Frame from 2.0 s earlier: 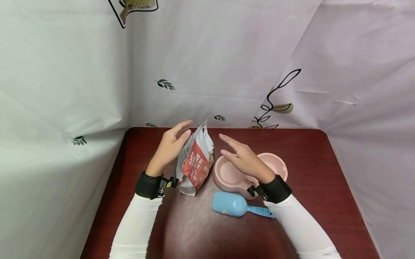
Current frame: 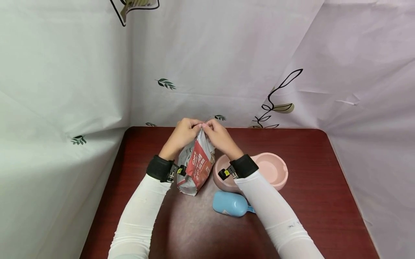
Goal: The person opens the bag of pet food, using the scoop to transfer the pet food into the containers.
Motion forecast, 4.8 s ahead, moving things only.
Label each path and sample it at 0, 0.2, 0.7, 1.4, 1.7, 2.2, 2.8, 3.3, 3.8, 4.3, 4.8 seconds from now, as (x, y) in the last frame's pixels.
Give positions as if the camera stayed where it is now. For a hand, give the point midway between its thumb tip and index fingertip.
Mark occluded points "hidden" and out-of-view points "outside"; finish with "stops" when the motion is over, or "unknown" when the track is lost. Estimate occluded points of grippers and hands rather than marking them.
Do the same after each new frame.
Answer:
left hand: (205, 124) (205, 125) (205, 126) (203, 129) (202, 128) (199, 129) (198, 129) (198, 129) (197, 129) (200, 129) (201, 131)

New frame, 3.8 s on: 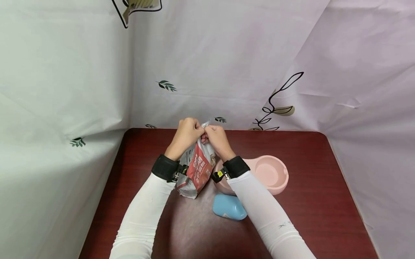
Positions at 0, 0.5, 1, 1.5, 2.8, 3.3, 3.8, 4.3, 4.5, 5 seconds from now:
left hand: (198, 131) (201, 131) (202, 133) (203, 133) (194, 138) (197, 135) (193, 147) (186, 145) (185, 146) (192, 143)
right hand: (205, 132) (205, 131) (208, 133) (204, 135) (208, 143) (210, 144) (208, 143) (219, 148) (228, 149) (222, 149)

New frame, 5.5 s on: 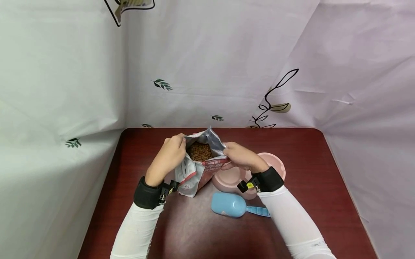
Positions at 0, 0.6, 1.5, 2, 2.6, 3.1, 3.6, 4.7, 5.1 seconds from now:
red and white pet food bag: (198, 161) (195, 159) (180, 151) (182, 155) stops
left hand: (187, 141) (186, 136) (184, 138) (193, 151) (192, 148) stops
right hand: (220, 153) (217, 153) (198, 160) (202, 169) (221, 170) (240, 199) (251, 214) stops

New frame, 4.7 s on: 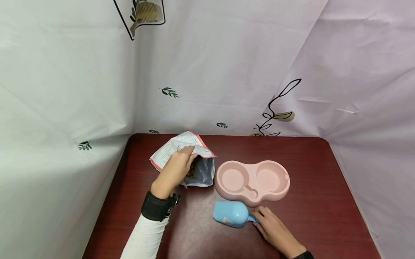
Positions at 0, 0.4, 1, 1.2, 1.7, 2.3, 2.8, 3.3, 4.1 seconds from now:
blue plastic scoop: (236, 215) (236, 212) (236, 209) (238, 204) (231, 190) (219, 182) (209, 176) (205, 174) (199, 173)
right hand: (253, 222) (252, 223) (253, 221) (254, 218) (251, 201) (236, 192) (228, 186) (225, 181) (215, 178)

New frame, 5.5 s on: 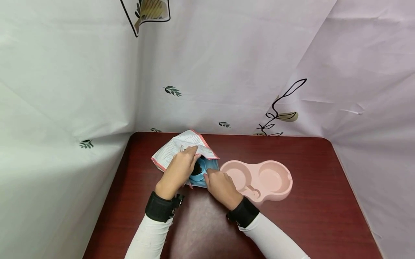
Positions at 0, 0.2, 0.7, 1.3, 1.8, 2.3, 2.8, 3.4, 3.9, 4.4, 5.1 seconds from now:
blue plastic scoop: (200, 170) (201, 171) (204, 172) (208, 174) (234, 183) (253, 182) (254, 181) (254, 180) (256, 178) (248, 171) (224, 175)
right hand: (208, 179) (209, 179) (214, 182) (222, 184) (250, 194) (271, 192) (273, 189) (270, 185) (275, 184) (267, 181) (244, 184)

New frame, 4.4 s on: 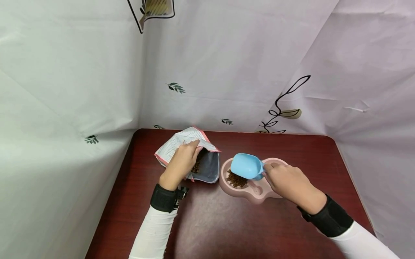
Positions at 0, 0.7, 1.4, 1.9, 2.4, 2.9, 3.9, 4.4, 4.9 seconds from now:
blue plastic scoop: (250, 168) (226, 172) (212, 169) (205, 167) (202, 166) (201, 165) (200, 165) (207, 164) (208, 167)
right hand: (270, 177) (246, 180) (226, 177) (217, 174) (210, 170) (207, 169) (208, 171) (218, 175) (220, 177)

